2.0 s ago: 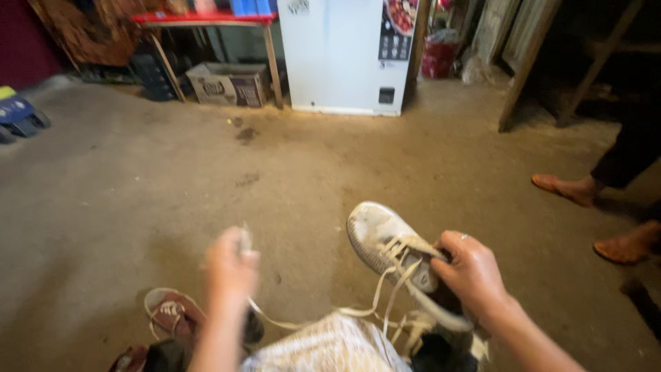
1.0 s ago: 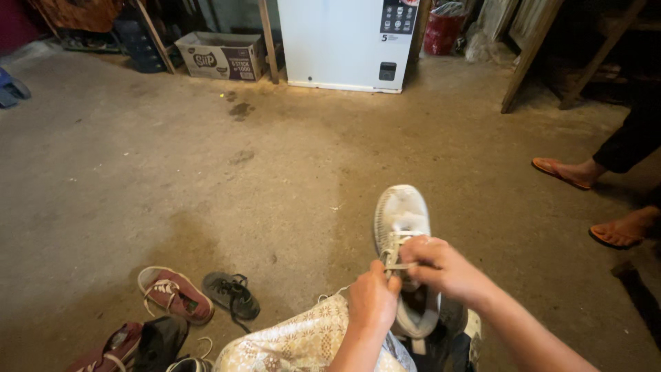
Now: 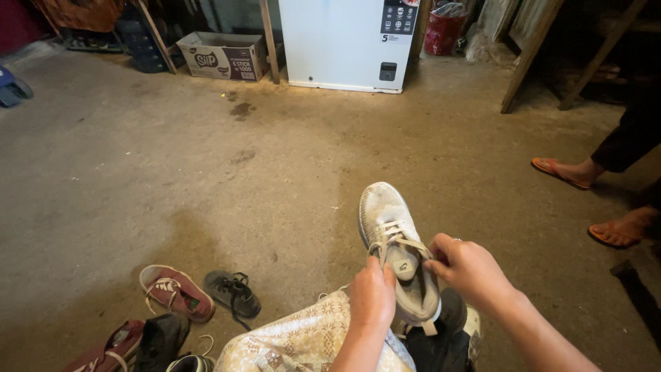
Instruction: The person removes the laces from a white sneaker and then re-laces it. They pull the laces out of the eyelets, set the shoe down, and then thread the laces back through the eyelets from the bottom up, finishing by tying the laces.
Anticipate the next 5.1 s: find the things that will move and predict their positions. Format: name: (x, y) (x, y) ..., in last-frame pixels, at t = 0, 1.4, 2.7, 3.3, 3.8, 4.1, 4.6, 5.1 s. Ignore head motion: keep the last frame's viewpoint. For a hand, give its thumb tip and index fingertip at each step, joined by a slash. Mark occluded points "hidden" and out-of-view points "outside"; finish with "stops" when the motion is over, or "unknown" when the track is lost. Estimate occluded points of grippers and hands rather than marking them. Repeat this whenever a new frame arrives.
dirty white low-top sneaker: (398, 248) (391, 254) (376, 246) (380, 249) (399, 244) (386, 250) (380, 227) (382, 242)
white flat shoelace: (393, 238) (385, 247) (400, 236) (372, 249) (391, 243) (381, 261) (356, 213) (362, 239)
left hand: (388, 264)/(381, 270) (380, 266)/(372, 266) (361, 255)/(356, 258) (375, 267)/(367, 269) (316, 283)/(319, 277) (381, 248)/(362, 240) (337, 212)/(329, 218) (351, 224)/(347, 221)
right hand: (427, 267)/(437, 258) (405, 266)/(408, 237) (540, 274)/(540, 268) (400, 269)/(407, 231) (437, 251)/(427, 232) (417, 256)/(405, 235) (418, 248)/(409, 224) (422, 246)/(411, 228)

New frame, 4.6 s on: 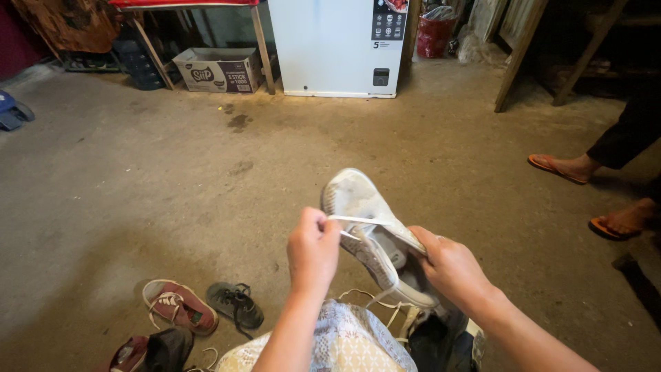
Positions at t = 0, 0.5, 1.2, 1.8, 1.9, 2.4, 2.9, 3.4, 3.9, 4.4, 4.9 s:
dirty white low-top sneaker: (376, 236) (378, 251) (397, 246) (393, 260) (390, 259) (396, 248) (374, 247) (382, 260) (380, 249) (386, 265) (382, 263)
white flat shoelace: (351, 223) (357, 249) (380, 248) (389, 271) (368, 257) (292, 272) (359, 246) (373, 273) (357, 266) (379, 265) (378, 264)
left hand: (332, 223)/(325, 229) (346, 234)/(342, 232) (214, 242)/(209, 242) (374, 237)/(382, 233) (347, 225)/(353, 224) (191, 288)/(191, 287) (285, 225)/(285, 207) (361, 232)/(357, 233) (279, 247)/(269, 231) (379, 275)/(371, 286) (386, 283)/(379, 286)
right hand: (415, 256)/(404, 232) (418, 253)/(406, 235) (443, 250)/(432, 232) (432, 254)/(418, 239) (431, 258)/(419, 240) (442, 251)/(430, 235) (423, 253)/(412, 235) (421, 261)/(410, 242) (419, 252)/(415, 237) (424, 266)/(421, 254) (391, 278)/(383, 265)

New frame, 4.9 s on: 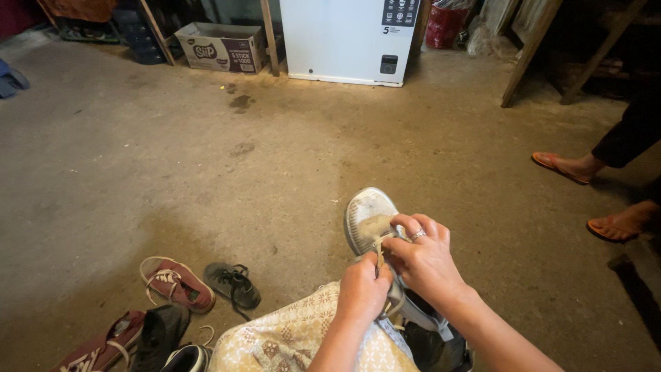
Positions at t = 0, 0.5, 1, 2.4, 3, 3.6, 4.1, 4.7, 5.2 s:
dirty white low-top sneaker: (385, 246) (392, 257) (388, 251) (367, 245) (365, 233) (372, 239) (382, 248) (379, 246) (387, 253)
white flat shoelace: (381, 246) (400, 265) (455, 244) (407, 249) (364, 233) (367, 249) (378, 266) (375, 277) (361, 264)
left hand: (387, 265)/(380, 268) (366, 253)/(361, 260) (367, 251)/(364, 251) (360, 251)/(356, 258) (367, 250)/(362, 259) (366, 253)/(359, 261) (374, 249)/(357, 245) (360, 231)/(352, 230) (360, 247)/(358, 255)
right hand: (394, 261)/(386, 247) (446, 303)/(465, 298) (631, 254)/(638, 266) (470, 252)/(457, 248) (378, 254)/(372, 247) (425, 259)/(431, 246) (405, 254)/(412, 251) (414, 252)/(408, 237) (432, 247)/(415, 230)

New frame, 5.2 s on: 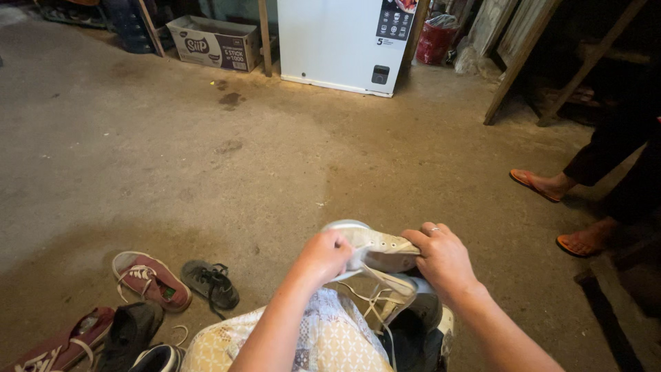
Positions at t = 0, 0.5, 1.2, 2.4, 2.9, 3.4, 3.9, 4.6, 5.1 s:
dirty white low-top sneaker: (376, 258) (402, 241) (385, 242) (373, 228) (359, 229) (361, 245) (370, 248) (350, 238) (327, 217)
white flat shoelace: (349, 269) (344, 241) (320, 203) (336, 199) (329, 216) (310, 256) (362, 275) (376, 253) (366, 271)
left hand: (349, 251)/(347, 260) (307, 229)/(303, 250) (319, 216)/(314, 166) (348, 237)/(339, 224) (351, 237)/(343, 241) (284, 230)/(266, 204) (358, 250)/(352, 215) (321, 241)/(319, 217) (297, 225)/(289, 199)
right hand: (420, 255)/(405, 237) (450, 245)/(436, 227) (433, 240)/(420, 226) (416, 229)/(413, 224) (409, 238)/(402, 229) (409, 246)/(401, 237) (408, 246)/(396, 230) (429, 287)/(438, 279) (493, 352)/(485, 324)

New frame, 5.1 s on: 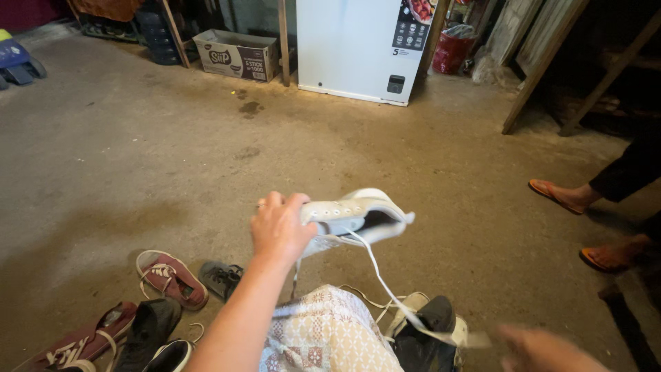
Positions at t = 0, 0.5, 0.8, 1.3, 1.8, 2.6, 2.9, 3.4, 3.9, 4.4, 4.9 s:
dirty white low-top sneaker: (341, 219) (393, 251) (393, 248) (392, 246) (417, 275) (396, 248) (393, 239) (399, 265) (384, 268) (323, 269) (182, 251)
white flat shoelace: (378, 273) (403, 272) (404, 271) (378, 229) (284, 199) (361, 265) (377, 232) (304, 213) (161, 273) (174, 271) (208, 199)
left hand: (311, 226)/(305, 201) (370, 247)/(374, 224) (377, 244)/(372, 227) (371, 205)/(361, 206) (185, 118)/(178, 112) (333, 238)/(333, 237) (374, 237)/(366, 234) (276, 164)/(274, 165) (142, 233)/(144, 234) (149, 240)/(151, 236) (161, 173)/(171, 173)
right hand: (506, 362)/(498, 334) (429, 252)/(410, 227) (428, 250)/(414, 237) (431, 252)/(415, 237) (460, 282)/(445, 269) (446, 254)/(426, 237) (437, 249)/(419, 231) (442, 273)/(424, 258) (401, 277)/(398, 286) (334, 272)/(345, 269) (237, 211)/(227, 217)

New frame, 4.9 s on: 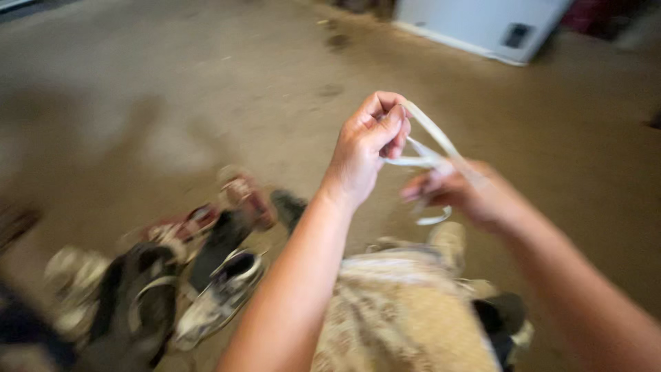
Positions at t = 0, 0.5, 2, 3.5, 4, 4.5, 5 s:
white flat shoelace: (426, 157) (483, 187) (464, 288) stops
white and blue high-top sneaker: (219, 298) (219, 298) (475, 229) outside outside outside outside
left hand: (396, 111)/(403, 113) (272, 234)/(275, 237) (448, 240)/(434, 244) (608, 341)/(578, 286) (586, 327)/(570, 298) (600, 330)/(580, 300) (611, 334)/(588, 299)
right hand: (437, 178)/(418, 181) (496, 160)/(486, 170) (557, 286)/(532, 274) outside outside (640, 325)/(646, 312) (650, 343)/(655, 321)

